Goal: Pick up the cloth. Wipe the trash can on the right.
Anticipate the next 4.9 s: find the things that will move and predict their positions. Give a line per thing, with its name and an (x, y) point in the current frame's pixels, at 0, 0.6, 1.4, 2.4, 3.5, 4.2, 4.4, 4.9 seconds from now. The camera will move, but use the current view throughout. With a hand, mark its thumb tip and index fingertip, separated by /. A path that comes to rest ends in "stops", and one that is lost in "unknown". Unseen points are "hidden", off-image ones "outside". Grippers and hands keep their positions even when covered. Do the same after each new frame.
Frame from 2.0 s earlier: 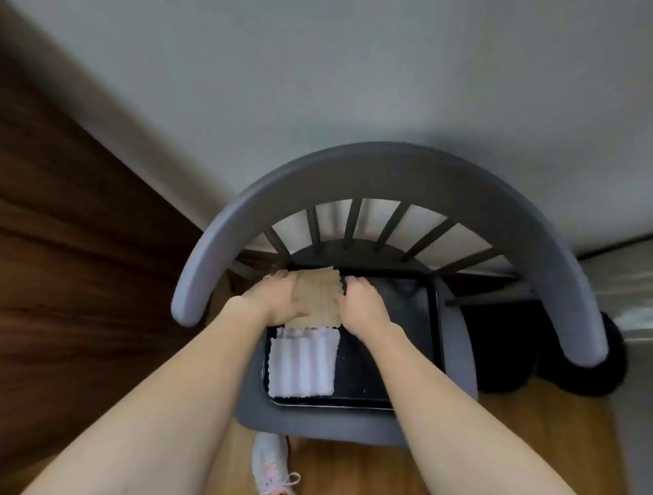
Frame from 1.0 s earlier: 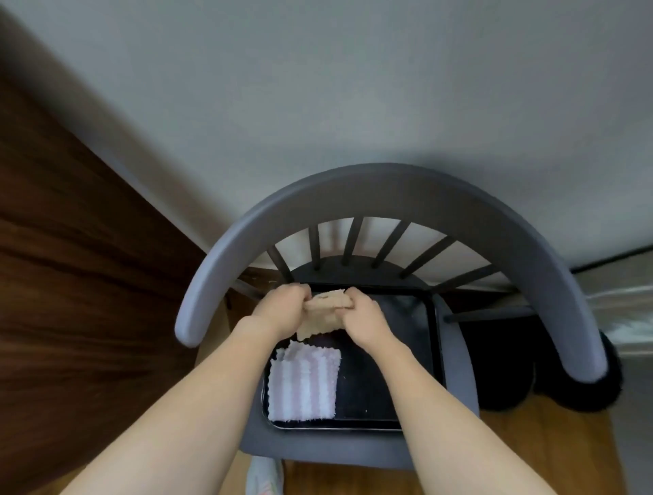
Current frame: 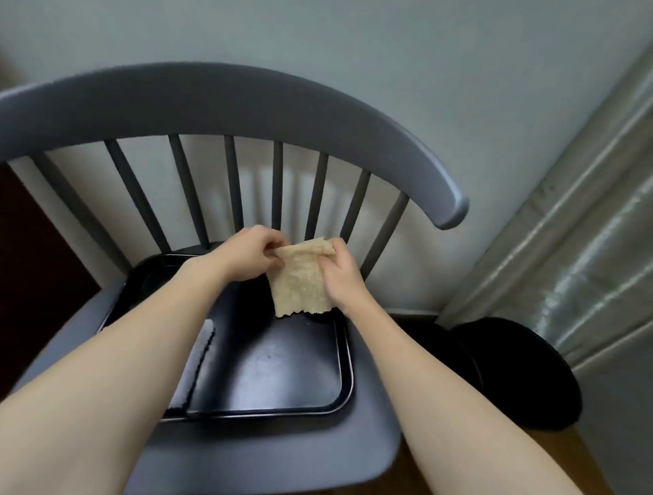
beige cloth: (301, 278) (360, 307) outside (615, 412) (587, 405) (564, 391) (563, 389) (551, 385)
black marble-patterned trash can: (518, 373) (518, 373) (518, 373) (518, 373) (523, 398) (518, 402) (517, 403) (511, 402)
left hand: (281, 264)/(286, 260) (336, 283)/(365, 262) (591, 443)/(617, 441) (573, 412)/(576, 381) (530, 397)/(542, 397) (535, 373)/(546, 366) (536, 372)/(548, 364) (528, 370)/(542, 360)
right hand: (320, 252)/(318, 254) (369, 266)/(355, 268) outside/(594, 396) (619, 396)/(610, 384) (590, 398)/(585, 387) (565, 394)/(566, 378) (564, 394)/(565, 378) (553, 388)/(554, 372)

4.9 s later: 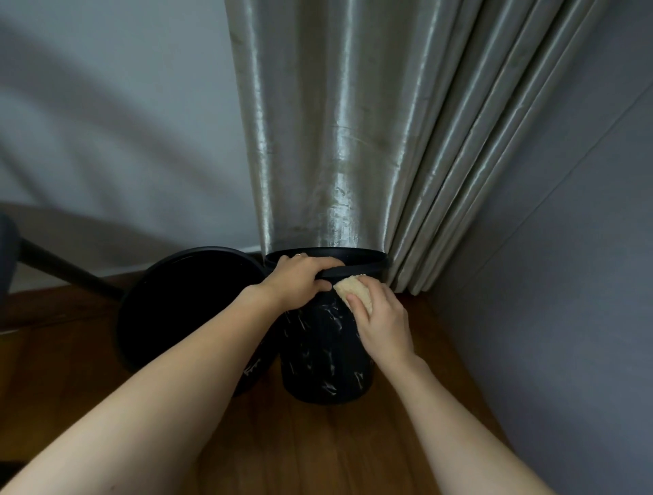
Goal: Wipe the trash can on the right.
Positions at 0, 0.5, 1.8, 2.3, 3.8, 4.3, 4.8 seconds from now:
beige cloth: (352, 292) (352, 290) (331, 286) (326, 295) (318, 276) (320, 300) (320, 320)
black marble-patterned trash can: (326, 325) (326, 326) (318, 335) (317, 332) (315, 321) (313, 319) (312, 313)
left hand: (329, 282)/(346, 266) (326, 285)/(351, 263) (316, 279)/(336, 257) (315, 276)/(333, 251) (308, 267)/(325, 239) (309, 265)/(331, 240) (306, 261)/(327, 238)
right hand: (351, 295)/(357, 276) (350, 293)/(358, 279) (333, 295)/(339, 278) (330, 307)/(334, 288) (320, 282)/(322, 266) (323, 308)/(323, 291) (325, 327)/(323, 311)

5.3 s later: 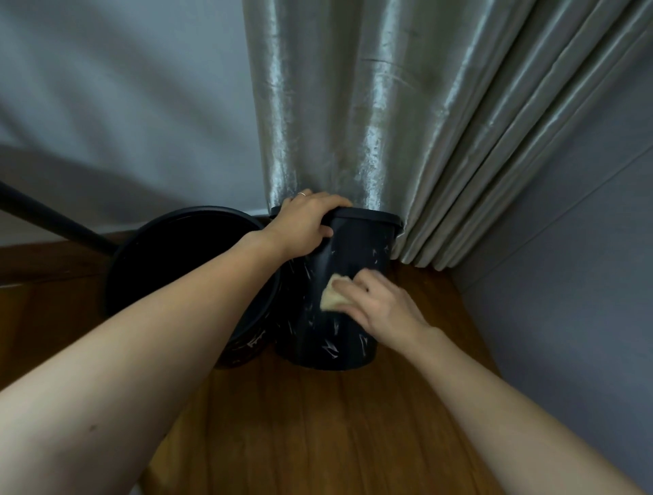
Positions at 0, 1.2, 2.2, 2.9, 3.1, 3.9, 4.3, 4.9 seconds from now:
beige cloth: (334, 294) (335, 303) (338, 324) (328, 361) (333, 336) (339, 358) (338, 337) (351, 264)
left hand: (329, 229)/(349, 202) (330, 240)/(350, 198) (329, 239)/(347, 197) (328, 239)/(345, 197) (327, 240)/(344, 197) (340, 252)/(356, 210) (326, 251)/(344, 203) (328, 256)/(346, 205)
right hand: (339, 302)/(337, 281) (343, 309)/(341, 289) (346, 332)/(344, 310) (338, 362)/(330, 347) (345, 341)/(337, 323) (345, 363)/(340, 343) (348, 340)/(345, 326) (356, 271)/(357, 250)

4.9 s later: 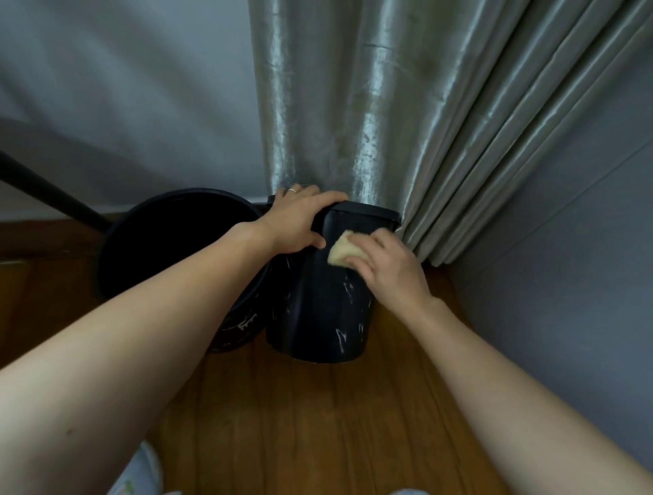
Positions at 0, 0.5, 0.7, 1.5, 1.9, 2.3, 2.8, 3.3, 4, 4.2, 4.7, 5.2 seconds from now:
beige cloth: (345, 250) (364, 234) (352, 264) (355, 241) (338, 304) (330, 341) (328, 345) (333, 345) (338, 280) (348, 234) (345, 277) (329, 346)
left hand: (323, 242)/(343, 193) (320, 243)/(340, 199) (321, 244)/(342, 203) (318, 244)/(345, 195) (315, 241)/(341, 193) (309, 240)/(332, 192) (304, 238)/(325, 188) (304, 238)/(326, 186) (303, 238)/(324, 187) (304, 240)/(327, 190) (331, 238)/(353, 194) (322, 237)/(340, 192)
right hand: (349, 257)/(352, 237) (365, 240)/(369, 220) (353, 273)/(357, 252) (357, 248)/(362, 227) (345, 311)/(343, 288) (338, 346)/(334, 329) (338, 351)/(332, 333) (343, 350)/(337, 335) (347, 285)/(343, 264) (350, 239)/(354, 217) (348, 286)/(351, 263) (337, 350)/(334, 338)

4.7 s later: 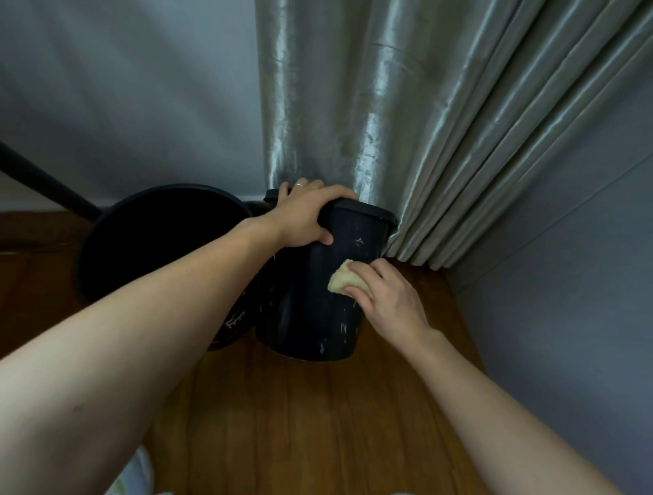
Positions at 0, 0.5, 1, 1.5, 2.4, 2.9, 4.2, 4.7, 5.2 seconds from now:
beige cloth: (345, 279) (327, 347) (327, 352) (326, 347) (349, 232) (352, 232) (336, 317) (330, 344) (324, 351)
left hand: (332, 238)/(356, 195) (323, 237)/(343, 192) (321, 235)/(340, 187) (319, 236)/(339, 187) (317, 243)/(341, 197) (323, 245)/(353, 195) (315, 246)/(345, 194) (314, 243)/(342, 190) (311, 241)/(339, 188)
right hand: (348, 287)/(351, 264) (334, 352)/(332, 339) (335, 355)/(332, 345) (337, 349)/(332, 336) (354, 239)/(356, 220) (356, 237)/(360, 219) (344, 325)/(341, 306) (340, 349)/(334, 335) (334, 355)/(328, 341)

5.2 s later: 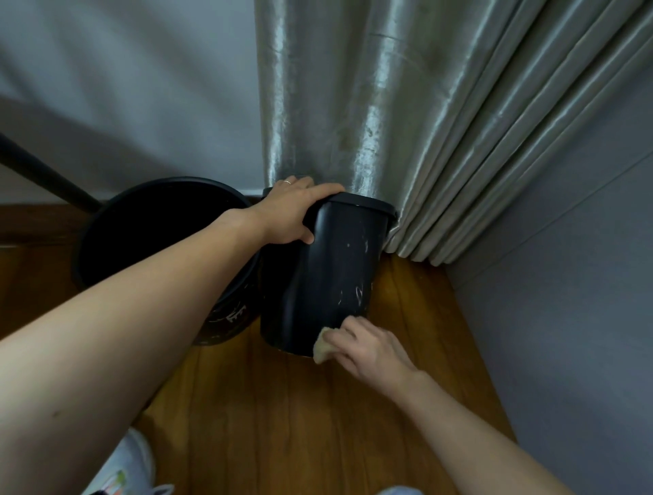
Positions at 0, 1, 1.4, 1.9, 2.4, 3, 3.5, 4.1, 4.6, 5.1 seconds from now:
beige cloth: (324, 345) (368, 249) (372, 250) (364, 245) (354, 256) (349, 235) (333, 280) (327, 326) (324, 335) (337, 269)
right hand: (334, 349)/(329, 335) (369, 238)/(379, 236) (381, 241)/(390, 245) (358, 253)/(377, 242) (366, 247)/(374, 243) (354, 243)/(360, 223) (341, 296)/(343, 277) (340, 331)/(334, 319) (335, 342)/(331, 329) (347, 283)/(345, 263)

